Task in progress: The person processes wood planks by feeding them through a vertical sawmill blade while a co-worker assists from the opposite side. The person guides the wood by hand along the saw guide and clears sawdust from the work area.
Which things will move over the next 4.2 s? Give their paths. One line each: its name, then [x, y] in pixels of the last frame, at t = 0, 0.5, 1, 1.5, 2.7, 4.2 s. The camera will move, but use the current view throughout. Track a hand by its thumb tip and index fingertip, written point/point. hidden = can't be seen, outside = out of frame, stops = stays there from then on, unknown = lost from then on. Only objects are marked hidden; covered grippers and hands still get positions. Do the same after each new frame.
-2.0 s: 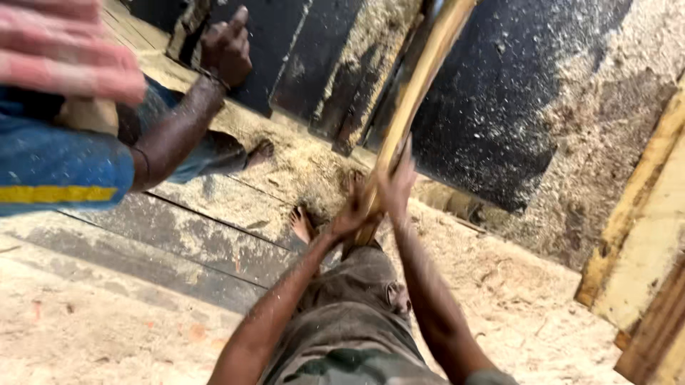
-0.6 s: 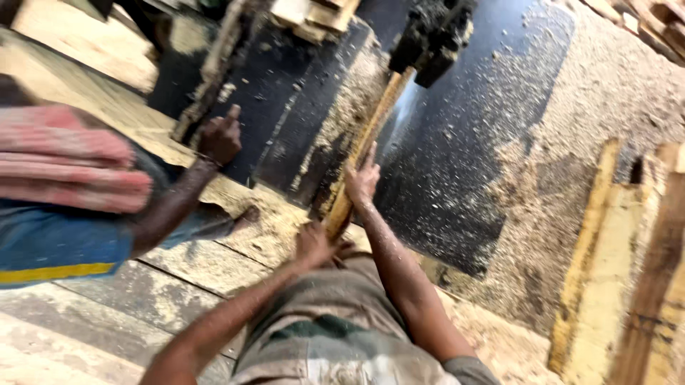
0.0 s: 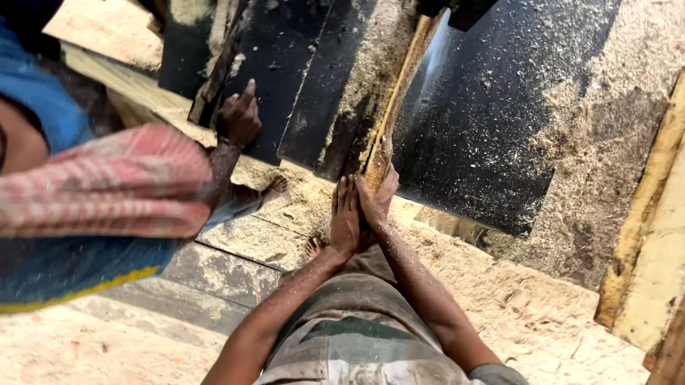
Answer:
yellow wooden plank with a dark patch: [402, 80] [424, 31] [420, 53] [417, 23] [467, 49] [385, 229]
left hand: [376, 208]/[352, 178] [395, 127]/[386, 90] [410, 115]/[388, 73] [428, 81]/[377, 29] [302, 193]/[274, 164] [332, 314]/[326, 309]
right hand: [360, 172]/[389, 158] [393, 85]/[424, 77] [436, 141]/[450, 125] [457, 169]/[464, 157] [462, 169]/[493, 145] [365, 308]/[381, 289]

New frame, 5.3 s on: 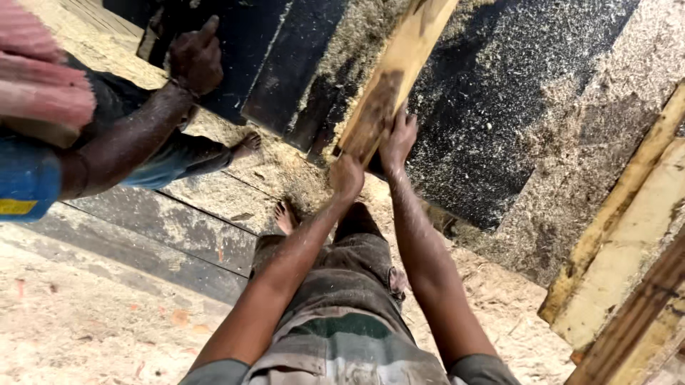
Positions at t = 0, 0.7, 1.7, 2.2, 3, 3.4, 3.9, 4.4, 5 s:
brown plank with dark bark: [640, 334] [640, 334] [674, 368] [660, 346] [335, 230] [334, 177] [382, 117] [425, 27] [411, 59]
left hand: [355, 156]/[350, 162] [372, 195]/[372, 180] [424, 250]/[414, 236] [497, 286]/[481, 274] [294, 319]/[287, 299] [299, 267]/[286, 255] [343, 233]/[319, 219] [398, 146]/[374, 92] [359, 160]/[363, 136]
right hand: [388, 119]/[402, 101] [474, 233]/[514, 240] outside [519, 314]/[494, 294] [327, 253]/[361, 228] [332, 201]/[362, 185] [362, 156]/[405, 140] [379, 83]/[435, 69] [401, 143]/[403, 126]

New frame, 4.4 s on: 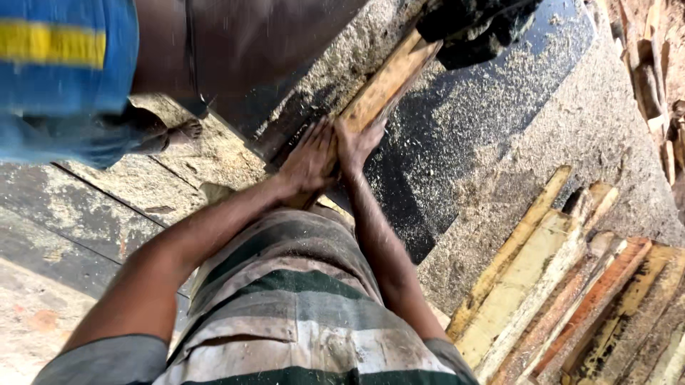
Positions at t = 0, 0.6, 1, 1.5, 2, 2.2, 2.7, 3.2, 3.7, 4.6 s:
brown plank with dark bark: [385, 88] [372, 105] [388, 100] [413, 68] [398, 83] [392, 90] [375, 107] [305, 199] [289, 165] [323, 116]
left hand: [343, 179]/[332, 126] [304, 183]/[313, 162] [322, 181]/[332, 160] [359, 125]/[350, 97] [229, 265]/[221, 258] [212, 254]/[204, 245] [215, 247]/[214, 228] [221, 299]/[220, 270] [205, 260]/[201, 261] [279, 205]/[268, 150]
right hand: [337, 120]/[386, 122] [345, 177]/[350, 163] [363, 172]/[370, 158] [420, 84]/[419, 79] [442, 138]/[447, 132] [421, 167]/[427, 160] [377, 165]/[393, 161] [264, 226]/[311, 222] [238, 196]/[287, 194] [312, 116]/[349, 114]

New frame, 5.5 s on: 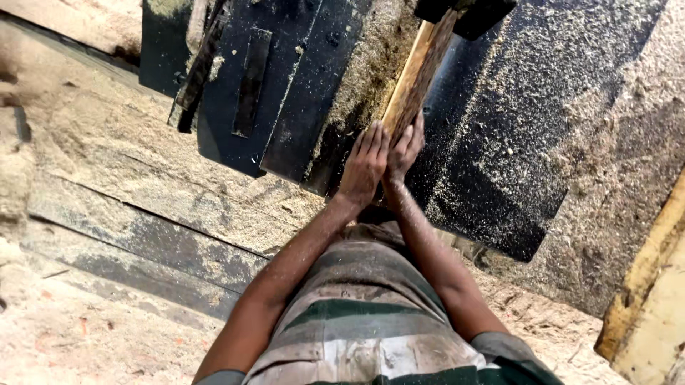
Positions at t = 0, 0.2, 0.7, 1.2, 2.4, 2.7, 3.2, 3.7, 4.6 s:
brown plank with dark bark: [420, 73] [429, 54] hidden hidden [368, 200] [388, 161] [394, 99] [396, 92] hidden
left hand: [376, 160]/[382, 132] [391, 121]/[402, 94] [327, 236]/[321, 229] [321, 256]/[312, 245] [323, 319]/[318, 304] [339, 278]/[331, 267] [351, 214]/[354, 206] [351, 183]/[366, 168] [308, 334]/[298, 332]
right hand: [412, 129]/[419, 111] [431, 92]/[437, 76] [483, 62]/[489, 48] [454, 162]/[471, 150] [356, 274]/[371, 254] [372, 232]/[387, 214] [400, 138]/[415, 123] [406, 113]/[419, 100] [461, 72]/[476, 52]

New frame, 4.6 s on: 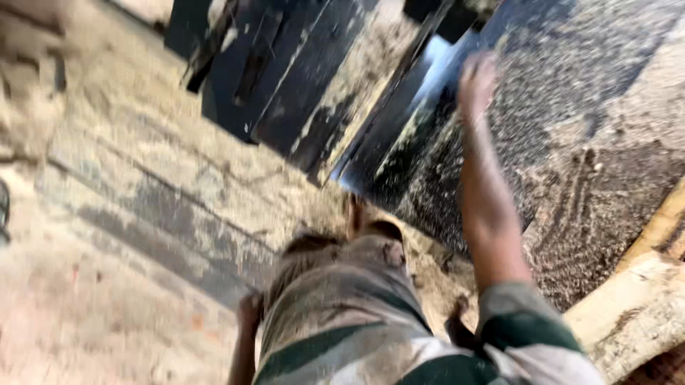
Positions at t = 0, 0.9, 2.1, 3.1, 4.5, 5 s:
brown plank with dark bark: hidden [388, 161] [382, 110] [431, 52] hidden [396, 193]
left hand: [269, 281]/[261, 279] [306, 233]/[308, 234] [337, 176]/[331, 182] [388, 124]/[381, 93] [258, 277]/[252, 278] [247, 291]/[243, 287]
right hand: [464, 53]/[482, 39] [327, 199]/[380, 199] [377, 91]/[420, 88] [403, 76]/[444, 70] [417, 208]/[437, 203] [360, 230]/[399, 229]

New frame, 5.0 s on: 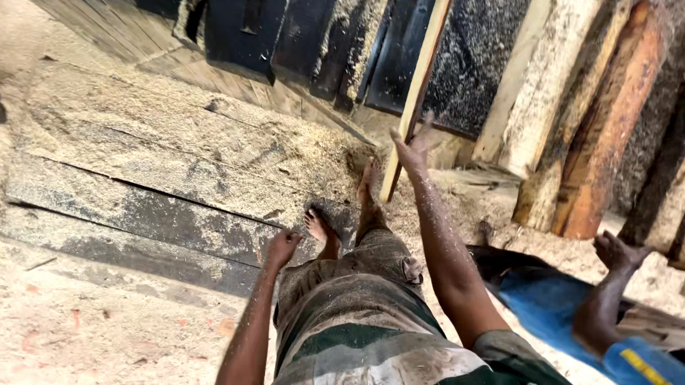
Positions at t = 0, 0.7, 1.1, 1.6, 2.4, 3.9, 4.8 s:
brown plank with dark bark: [420, 80] [401, 125] [391, 115] [356, 97] [392, 14] hidden hidden
thick pale wood slab: [550, 83] [550, 83] [550, 83] [550, 83] [550, 83] [507, 120] [441, 128]
left hand: [303, 233]/[295, 234] [358, 213]/[341, 196] [363, 213]/[343, 199] [336, 215]/[330, 214] [374, 119]/[347, 92] [349, 161]/[333, 139] [378, 208]/[364, 186]
right hand: [395, 131]/[431, 118] [389, 153]/[375, 150] [360, 164]/[375, 156] [344, 124]/[361, 119] [376, 41]/[400, 37] [506, 198]/[481, 202] [423, 197]/[407, 189]

